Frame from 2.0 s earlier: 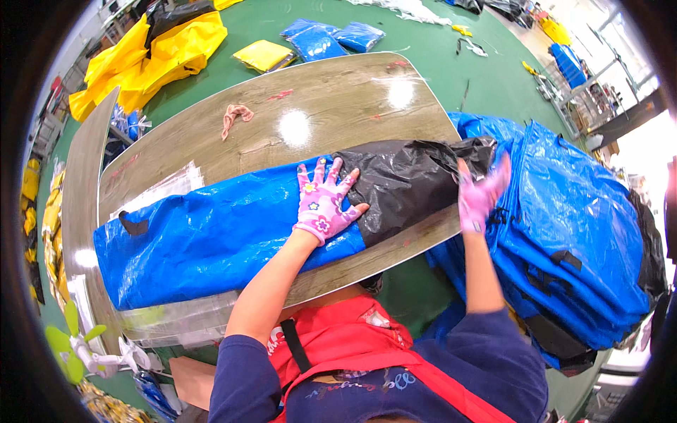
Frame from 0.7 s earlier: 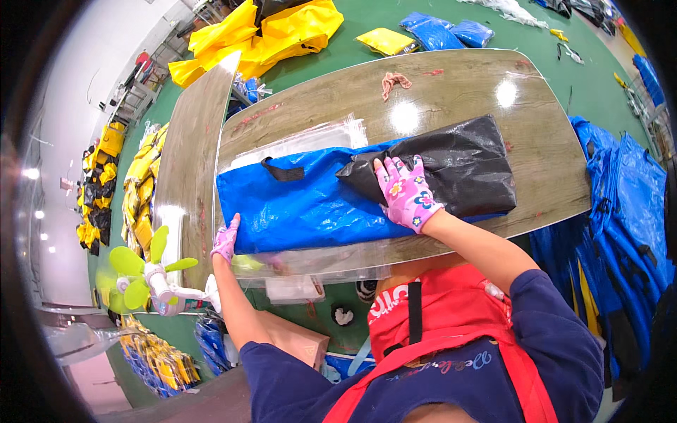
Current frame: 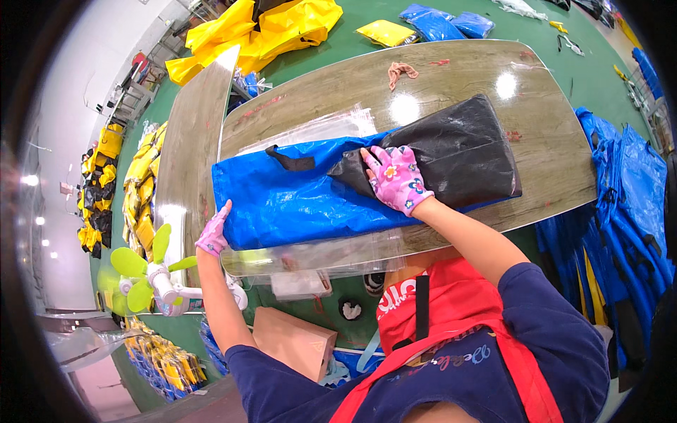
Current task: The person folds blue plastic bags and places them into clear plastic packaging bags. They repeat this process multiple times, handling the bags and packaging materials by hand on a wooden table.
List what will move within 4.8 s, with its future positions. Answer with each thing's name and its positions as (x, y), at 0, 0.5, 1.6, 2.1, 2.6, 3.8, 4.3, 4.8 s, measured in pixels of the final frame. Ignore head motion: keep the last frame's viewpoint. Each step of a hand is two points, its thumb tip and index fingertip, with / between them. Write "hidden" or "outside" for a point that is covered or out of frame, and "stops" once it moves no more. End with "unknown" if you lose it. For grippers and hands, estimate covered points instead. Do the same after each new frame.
blue plastic bag with black end: (365, 182) (355, 189) (435, 171) (532, 145) (492, 201) (509, 217) (495, 235) (490, 233)
clear plastic packaging bag: hidden hidden (300, 195) (300, 195) (305, 193) (367, 192) (368, 196) (371, 191)
left hand: (229, 202)/(234, 203) (201, 198)/(210, 194) (457, 141)/(461, 123) (475, 234)/(470, 189) (399, 96)/(389, 91) (399, 203)/(401, 182) (404, 200)/(403, 177) (390, 189)/(395, 172)
right hand: (368, 173)/(363, 151) (356, 184)/(349, 161) (480, 177)/(476, 157) (548, 214)/(551, 188) (528, 246)/(519, 234) (550, 258)/(537, 237) (539, 263)/(527, 245) (539, 258)/(525, 241)

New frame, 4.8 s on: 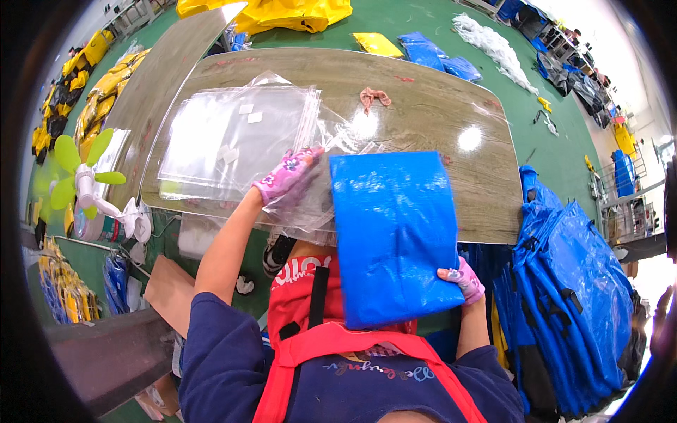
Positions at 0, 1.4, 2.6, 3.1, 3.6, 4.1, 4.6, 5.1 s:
blue plastic bag with black end: (395, 237) (329, 241) (329, 243) (346, 250) (371, 247) (361, 232) (417, 140) (440, 69)
clear plastic packaging bag: (296, 164) (325, 126) (330, 158) (353, 190) (377, 208) (357, 222) (416, 141) (448, 68)
left hand: (312, 165)/(323, 153) (319, 212)/(315, 177) (285, 212)/(281, 198) (309, 279)/(309, 256) (318, 196)/(328, 197) (323, 297)/(317, 265) (371, 208)/(360, 161) (445, 174)/(427, 126)
right hand: (438, 273)/(429, 257) (377, 193)/(377, 195) (384, 243)/(384, 234) (387, 273)/(389, 241) (446, 237)/(423, 224) (405, 286)/(410, 259) (481, 198)/(508, 182) (525, 169)/(534, 158)

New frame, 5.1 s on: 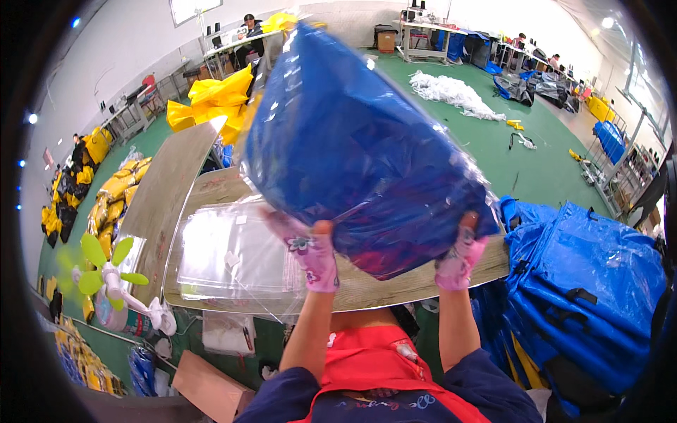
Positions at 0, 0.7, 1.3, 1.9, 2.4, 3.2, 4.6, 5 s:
blue plastic bag with black end: (360, 164) (381, 209) (362, 235) (358, 295) (354, 315) (335, 288) (356, 290) (361, 270)
clear plastic packaging bag: (360, 164) (381, 209) (363, 230) (358, 287) (353, 303) (335, 278) (356, 290) (361, 270)
left hand: (383, 245)/(363, 212) (351, 226)/(325, 180) (280, 203)/(293, 190) (301, 211)/(309, 218) (306, 237)/(314, 244) (266, 223)/(279, 226) (362, 269)/(338, 244) (296, 247)/(296, 219)
right hand: (460, 212)/(470, 197) (469, 189)/(470, 169) (445, 182)/(434, 180) (418, 197)/(415, 199) (330, 259)/(334, 251) (448, 141)/(443, 138) (441, 275)/(430, 266) (393, 238)/(390, 225)

